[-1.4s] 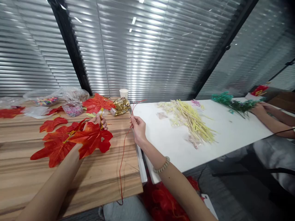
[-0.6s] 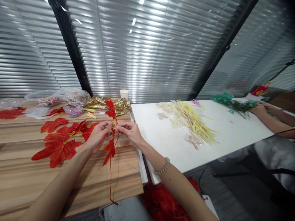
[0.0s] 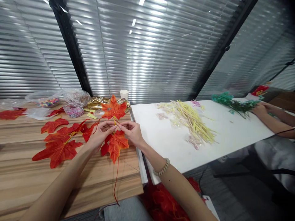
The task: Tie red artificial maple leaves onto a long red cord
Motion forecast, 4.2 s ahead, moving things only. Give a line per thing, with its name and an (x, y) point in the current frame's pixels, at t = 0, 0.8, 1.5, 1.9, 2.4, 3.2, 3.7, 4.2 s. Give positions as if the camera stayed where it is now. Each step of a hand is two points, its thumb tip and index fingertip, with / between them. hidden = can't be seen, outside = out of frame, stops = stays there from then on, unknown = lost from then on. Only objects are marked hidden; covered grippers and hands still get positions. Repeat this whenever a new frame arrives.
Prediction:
long red cord: (118, 169) (118, 170) (120, 170) (119, 170) (118, 171) (108, 164) (123, 157) (138, 165)
red-orange maple leaf sprig: (115, 126) (115, 126) (116, 126) (113, 127) (116, 128) (150, 109) (225, 116) outside
left hand: (118, 128)/(116, 124) (118, 128)/(117, 124) (118, 130)/(117, 127) (118, 131)/(118, 129) (120, 131)/(117, 129) (119, 139)/(122, 140) (122, 161)/(120, 165) (129, 165)/(127, 169)
right hand: (119, 126)/(118, 126) (120, 126)/(119, 125) (120, 126)/(119, 126) (118, 128)/(119, 128) (118, 128)/(119, 129) (152, 110)/(152, 112) (222, 122)/(223, 124) outside

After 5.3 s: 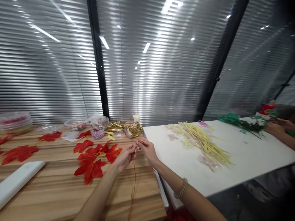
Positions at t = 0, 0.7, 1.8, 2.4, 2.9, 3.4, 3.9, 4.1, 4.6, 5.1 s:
long red cord: (135, 175) (133, 176) (137, 179) (137, 183) stops
large red maple leaf sprig: (91, 165) (91, 162) (132, 143) (136, 147) (137, 148) stops
small red maple leaf sprig: (111, 152) (111, 152) (137, 132) (144, 136) (148, 138) stops
left hand: (138, 148)/(137, 149) (103, 153)/(103, 151) (129, 142)/(126, 137) (136, 147)/(137, 141) (137, 149)/(140, 142) stops
right hand: (138, 143)/(135, 143) (140, 142)/(138, 145) (144, 140)/(143, 144) (141, 144)/(141, 146) stops

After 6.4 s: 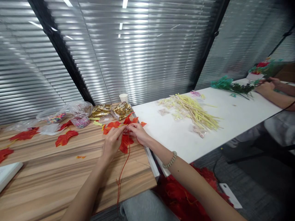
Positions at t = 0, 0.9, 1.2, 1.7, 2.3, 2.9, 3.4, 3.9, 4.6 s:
small red maple leaf sprig: (133, 122) (133, 122) (132, 122) (131, 121) (130, 122) (128, 121) (131, 121) (131, 122) (127, 122)

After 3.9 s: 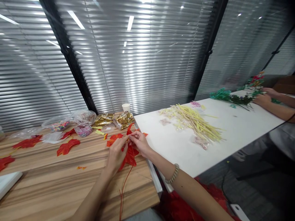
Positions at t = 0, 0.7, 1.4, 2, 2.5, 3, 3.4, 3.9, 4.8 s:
long red cord: (127, 177) (126, 175) (128, 174) (127, 172) (130, 184) (112, 182) (113, 180) (116, 181) (128, 176)
large red maple leaf sprig: (124, 147) (122, 146) (120, 148) (125, 149) (130, 150) (116, 144) (114, 140) (122, 145) (125, 141)
small red maple leaf sprig: (134, 131) (130, 132) (129, 130) (130, 130) (150, 118) (145, 124) (149, 132) stops
left hand: (127, 144)/(131, 135) (127, 143)/(130, 136) (124, 139)/(123, 134) unknown
right hand: (129, 136)/(131, 137) (128, 136)/(130, 136) (126, 138)/(128, 138) (134, 131)/(135, 130) (150, 121)/(152, 122) (144, 125)/(145, 125) (131, 134)/(130, 136) (124, 143)/(123, 145) (126, 140)/(124, 141)

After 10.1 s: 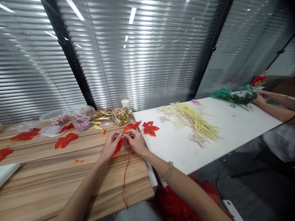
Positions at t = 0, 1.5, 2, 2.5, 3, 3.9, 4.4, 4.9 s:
large red maple leaf sprig: (124, 136) (125, 137) (125, 136) (126, 136) (128, 134) (135, 131) stops
left hand: (123, 134)/(123, 135) (124, 135)/(126, 135) (124, 135)/(125, 135) (124, 135)/(126, 133) (128, 137)/(130, 133) (133, 153)/(132, 148) (132, 167)/(132, 161) (126, 180)/(130, 171)
right hand: (125, 134)/(124, 134) (125, 134)/(126, 134) (125, 135)/(126, 134) (125, 134)/(126, 133) (129, 130)/(129, 129) (136, 123)/(136, 122) stops

